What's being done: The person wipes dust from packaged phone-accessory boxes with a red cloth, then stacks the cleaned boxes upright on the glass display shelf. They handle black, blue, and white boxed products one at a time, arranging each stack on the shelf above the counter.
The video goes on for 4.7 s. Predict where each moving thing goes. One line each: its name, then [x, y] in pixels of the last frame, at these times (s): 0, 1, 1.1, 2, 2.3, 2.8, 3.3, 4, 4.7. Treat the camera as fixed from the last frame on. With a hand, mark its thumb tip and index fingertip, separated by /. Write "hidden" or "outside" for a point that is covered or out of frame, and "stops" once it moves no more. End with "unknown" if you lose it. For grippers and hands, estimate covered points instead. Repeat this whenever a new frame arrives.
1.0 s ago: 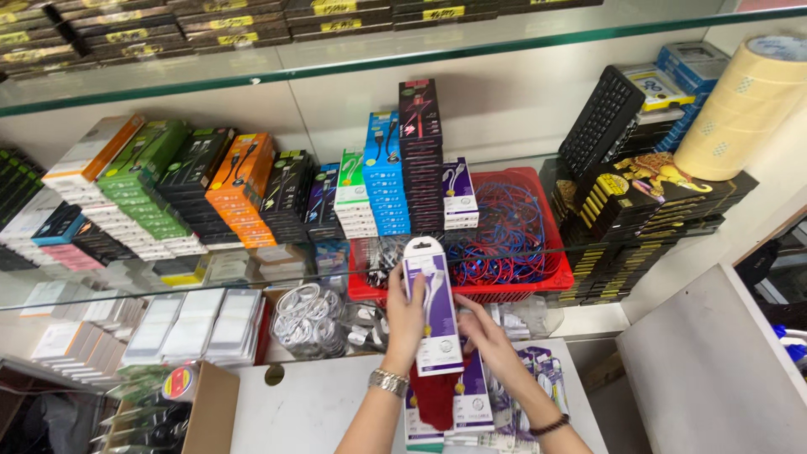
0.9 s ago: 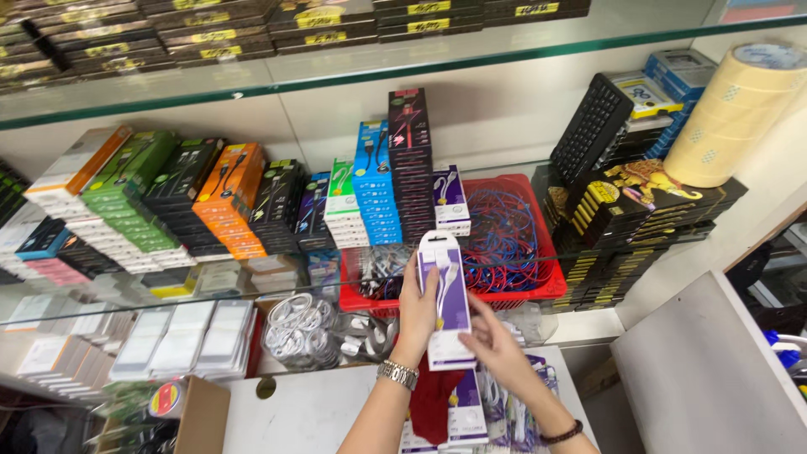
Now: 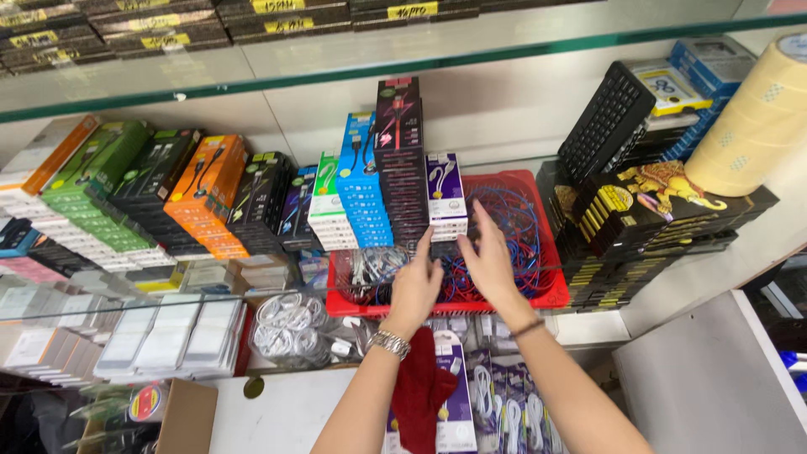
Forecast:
red cloth: [420, 391] [482, 355] [474, 351] [444, 287] [432, 306] [416, 294] [435, 312] [420, 360] [410, 344]
purple and white cable box: [453, 393] [460, 361] [458, 357] [421, 327] [403, 319] [409, 338] [421, 332] [375, 304] [377, 289]
left hand: [436, 263]/[427, 231] [462, 341]/[444, 336] [457, 331]/[450, 339] [433, 338]/[431, 319] [402, 291]/[391, 276] [385, 287]/[413, 274] [410, 292]/[404, 284] [353, 273]/[349, 272] [362, 278]/[392, 264]
right hand: [460, 241]/[477, 210] [484, 352]/[494, 326] [475, 351]/[487, 322] [444, 284]/[447, 269] [430, 302]/[436, 286] [401, 289]/[414, 261] [440, 290]/[446, 267] [405, 345]/[418, 309] [401, 311]/[412, 283]

